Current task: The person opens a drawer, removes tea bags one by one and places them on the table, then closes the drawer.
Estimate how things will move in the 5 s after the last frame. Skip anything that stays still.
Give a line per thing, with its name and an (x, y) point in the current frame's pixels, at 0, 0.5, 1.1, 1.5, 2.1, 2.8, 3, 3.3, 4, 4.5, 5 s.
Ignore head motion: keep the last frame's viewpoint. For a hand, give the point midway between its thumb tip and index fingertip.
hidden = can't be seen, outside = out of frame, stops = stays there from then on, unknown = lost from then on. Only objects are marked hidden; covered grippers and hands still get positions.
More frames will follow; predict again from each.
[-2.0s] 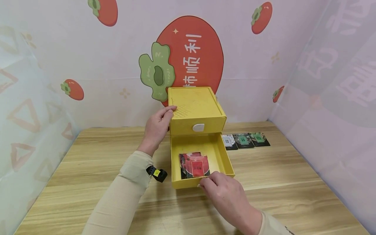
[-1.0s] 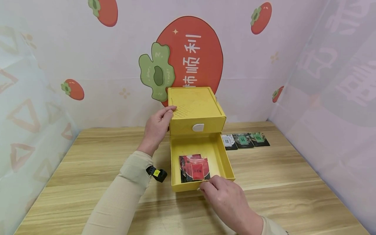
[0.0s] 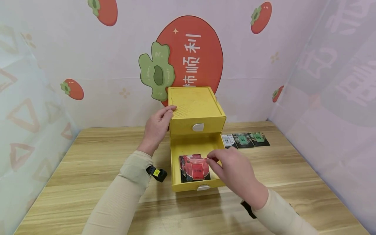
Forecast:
red and black tea bag: (197, 170) (197, 170) (197, 169) (196, 170) (191, 172) (214, 141) (232, 130) (244, 129) (235, 153) (234, 156) (234, 157)
right hand: (205, 162) (204, 161) (203, 163) (202, 164) (197, 171) (222, 141) (238, 129) (250, 126) (235, 150) (235, 156) (236, 157)

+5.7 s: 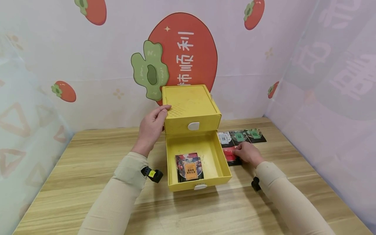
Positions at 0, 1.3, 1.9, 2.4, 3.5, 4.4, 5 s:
dark tea bag with orange label: (190, 170) (190, 170) (190, 170) (190, 171) (190, 172) (229, 132) (243, 136)
right hand: (234, 155) (234, 140) (213, 142) (191, 166) (196, 171) (234, 129) (247, 132)

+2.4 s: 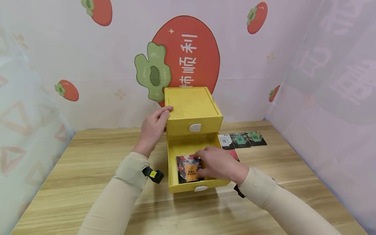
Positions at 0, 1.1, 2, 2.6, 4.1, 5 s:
dark tea bag with orange label: (191, 172) (191, 173) (231, 134) (244, 138) (248, 155) (248, 156)
right hand: (192, 167) (198, 172) (235, 131) (248, 134) (251, 152) (252, 156)

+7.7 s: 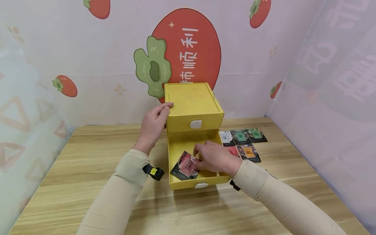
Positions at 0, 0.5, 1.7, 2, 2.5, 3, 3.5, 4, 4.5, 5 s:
dark tea bag with pink label: (186, 166) (186, 167) (187, 168) (198, 146) (238, 133) (256, 131) (267, 146) (267, 151) stops
right hand: (192, 162) (192, 164) (193, 166) (203, 146) (238, 127) (260, 130) (272, 147) (271, 155) stops

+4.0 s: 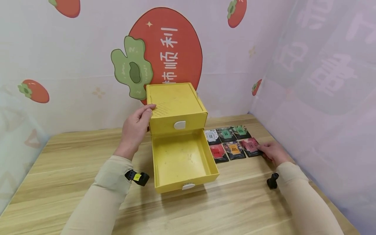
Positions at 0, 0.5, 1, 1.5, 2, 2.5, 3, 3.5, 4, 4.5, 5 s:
yellow plastic drawer with white handle: (183, 163) (183, 163) (183, 163) (183, 163) (183, 163) (183, 163) (183, 163) (183, 163) (184, 161) (183, 160) (182, 154)
right hand: (256, 151) (257, 152) (257, 152) (256, 150) (253, 136) (231, 131) (202, 158) (185, 184) (185, 187) (185, 184) (183, 169)

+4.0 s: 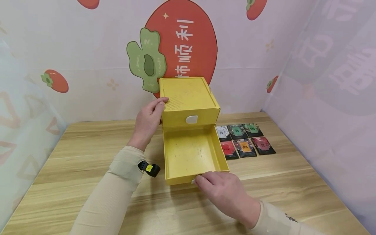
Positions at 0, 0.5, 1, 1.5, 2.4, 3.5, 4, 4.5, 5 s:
yellow plastic drawer with white handle: (194, 157) (194, 156) (193, 149) (191, 142) (189, 136) stops
right hand: (194, 182) (195, 179) (193, 165) (189, 152) (188, 137) (187, 134) (187, 137) (189, 145) (189, 144)

